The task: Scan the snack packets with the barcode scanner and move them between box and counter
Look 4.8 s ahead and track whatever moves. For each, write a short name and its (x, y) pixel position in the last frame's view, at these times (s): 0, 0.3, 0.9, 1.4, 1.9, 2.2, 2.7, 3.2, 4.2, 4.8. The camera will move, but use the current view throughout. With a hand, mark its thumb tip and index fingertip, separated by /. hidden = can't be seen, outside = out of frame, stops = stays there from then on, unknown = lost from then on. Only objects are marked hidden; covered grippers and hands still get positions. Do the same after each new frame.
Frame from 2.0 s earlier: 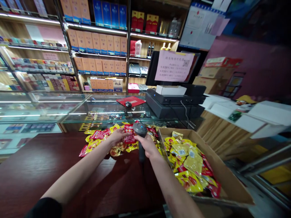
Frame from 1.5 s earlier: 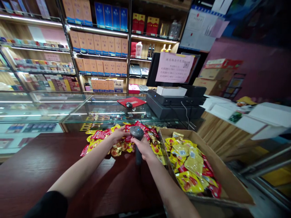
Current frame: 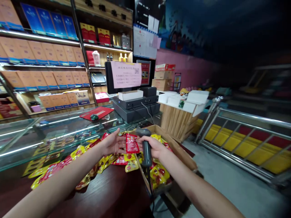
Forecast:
black barcode scanner: (146, 146) (164, 135) (112, 156) (99, 168) (109, 162) (109, 160) (111, 151) (108, 156) (108, 176) (160, 142)
red snack packet: (132, 144) (139, 141) (149, 136) stops
gold foil snack packet: hidden hidden hidden (84, 171) (94, 163) (97, 157) (102, 147) (103, 144) (95, 175) (147, 149)
left hand: (122, 128)/(129, 138) (136, 120)/(144, 129) (85, 140)/(96, 147) (79, 172)/(81, 165) (97, 167)/(97, 164) (99, 159)/(99, 158) (100, 149)/(100, 147) (101, 148)/(101, 147) (69, 165)/(91, 173) (130, 128)/(139, 137)
right hand: (139, 140)/(140, 140) (160, 130)/(160, 128) (106, 152)/(107, 152) (95, 164)/(96, 163) (103, 161)/(103, 157) (103, 158)/(102, 154) (104, 151)/(104, 149) (99, 156)/(101, 158) (100, 170)/(99, 171) (156, 135)/(154, 134)

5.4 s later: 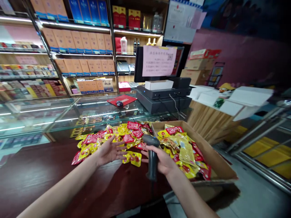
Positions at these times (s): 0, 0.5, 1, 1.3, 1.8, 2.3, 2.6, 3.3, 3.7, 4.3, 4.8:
black barcode scanner: (152, 154) (146, 161) (137, 156) (137, 152) (135, 152) (133, 148) (133, 147) (169, 139) (188, 134) (158, 138) (134, 143)
yellow snack packet: (132, 158) (132, 158) (124, 151) (122, 145) (122, 127) (126, 123) (127, 123) (139, 148) (164, 134) stops
red snack packet: hidden hidden hidden hidden hidden hidden hidden hidden hidden (147, 143) (125, 139)
left hand: (117, 135)/(127, 142) (116, 147)/(123, 153) (120, 145)/(130, 150) (122, 147)/(126, 146) (122, 129)/(120, 128) (127, 124)/(125, 122) (127, 124)/(125, 123) (138, 136)/(139, 141) (160, 116)/(163, 123) (132, 118)/(136, 123) (118, 135)/(122, 138)
right hand: (146, 146)/(145, 144) (141, 154)/(141, 153) (131, 151)/(131, 148) (131, 148)/(131, 144) (126, 152)/(128, 154) (125, 148)/(128, 150) (125, 147)/(127, 150) unknown

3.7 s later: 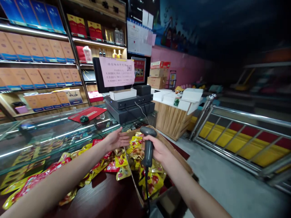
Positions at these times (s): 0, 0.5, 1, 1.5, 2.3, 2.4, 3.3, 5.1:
black barcode scanner: (149, 144) (119, 157) (97, 169) (104, 179) (91, 174) (92, 173) (105, 173) (78, 180)
red snack packet: hidden (106, 169) (86, 168) (93, 175) (83, 160) (83, 160) (90, 172) (141, 138)
left hand: (123, 128)/(128, 134) (91, 138)/(98, 142) (76, 165)/(82, 166) (88, 175)/(84, 174) (80, 164)/(79, 155) (80, 164)/(80, 156) (72, 164)/(79, 170) (40, 176)/(55, 172)
right hand: (144, 139)/(143, 138) (113, 152)/(113, 149) (92, 163)/(94, 162) (97, 174)/(100, 169) (80, 179)/(83, 180) (80, 179)/(84, 181) (97, 167)/(96, 165) (70, 176)/(74, 177)

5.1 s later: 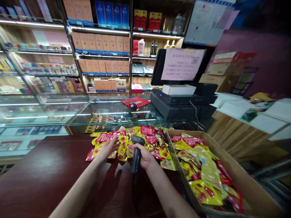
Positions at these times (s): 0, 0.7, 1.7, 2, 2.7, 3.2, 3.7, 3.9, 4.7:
black barcode scanner: (137, 151) (134, 154) (149, 152) (144, 154) (146, 153) (149, 147) (190, 161) (219, 154) (175, 145)
yellow snack packet: (122, 147) (123, 148) (136, 133) (138, 130) (137, 132) (135, 144) (167, 147) (194, 140) hidden
left hand: (116, 136)/(120, 137) (129, 152)/(127, 148) (136, 132)/(134, 131) (139, 130)/(136, 130) (139, 131)/(136, 131) (133, 137)/(132, 139) (155, 133)/(159, 137) (178, 124)/(183, 131) (140, 121)/(143, 125)
right hand: (132, 145)/(134, 147) (130, 150)/(130, 148) (143, 149)/(142, 148) (137, 153)/(139, 156) (139, 151)/(139, 150) (144, 142)/(144, 141) (183, 151)/(180, 147) (212, 143)/(208, 139) (170, 137)/(169, 134)

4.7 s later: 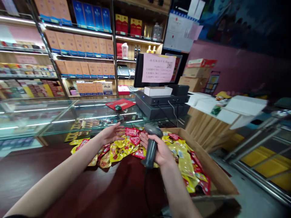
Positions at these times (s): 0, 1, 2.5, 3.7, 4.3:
black barcode scanner: (152, 143) (118, 155) (124, 153) (150, 145) (228, 161)
long yellow snack packet: hidden (111, 152) (116, 142) (135, 141) (196, 177)
left hand: (121, 123)/(124, 127) (111, 151)/(108, 144) (119, 144)/(115, 140) (117, 120)/(133, 135) (174, 122)/(194, 146)
right hand: (148, 136)/(147, 133) (111, 152)/(113, 150) (118, 151)/(119, 153) (144, 138)/(144, 136) (220, 150)/(220, 147)

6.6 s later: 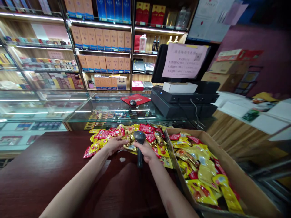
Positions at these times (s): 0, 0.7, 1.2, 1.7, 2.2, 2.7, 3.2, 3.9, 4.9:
black barcode scanner: (140, 145) (138, 148) (139, 147) (142, 143) (178, 150) (239, 154) (186, 149) (120, 154) (146, 169)
gold foil snack packet: (130, 144) (131, 128) (131, 128) (130, 139) (157, 143) (207, 151) hidden hidden hidden
small gold snack packet: hidden hidden hidden hidden hidden hidden hidden (109, 151) (133, 146)
left hand: (128, 141)/(129, 139) (131, 128)/(129, 127) (131, 129)/(129, 128) (124, 127)/(125, 136) (140, 119)/(152, 135) (182, 116)/(195, 133) (137, 119)/(149, 133) (112, 144)/(110, 142) (134, 146)/(133, 144)
right hand: (133, 143)/(134, 142) (132, 147)/(132, 149) (133, 145)/(133, 145) (137, 137)/(137, 138) (174, 141)/(171, 140) (233, 146)/(231, 144) (182, 142)/(178, 138) (116, 148)/(117, 147) (139, 167)/(139, 166)

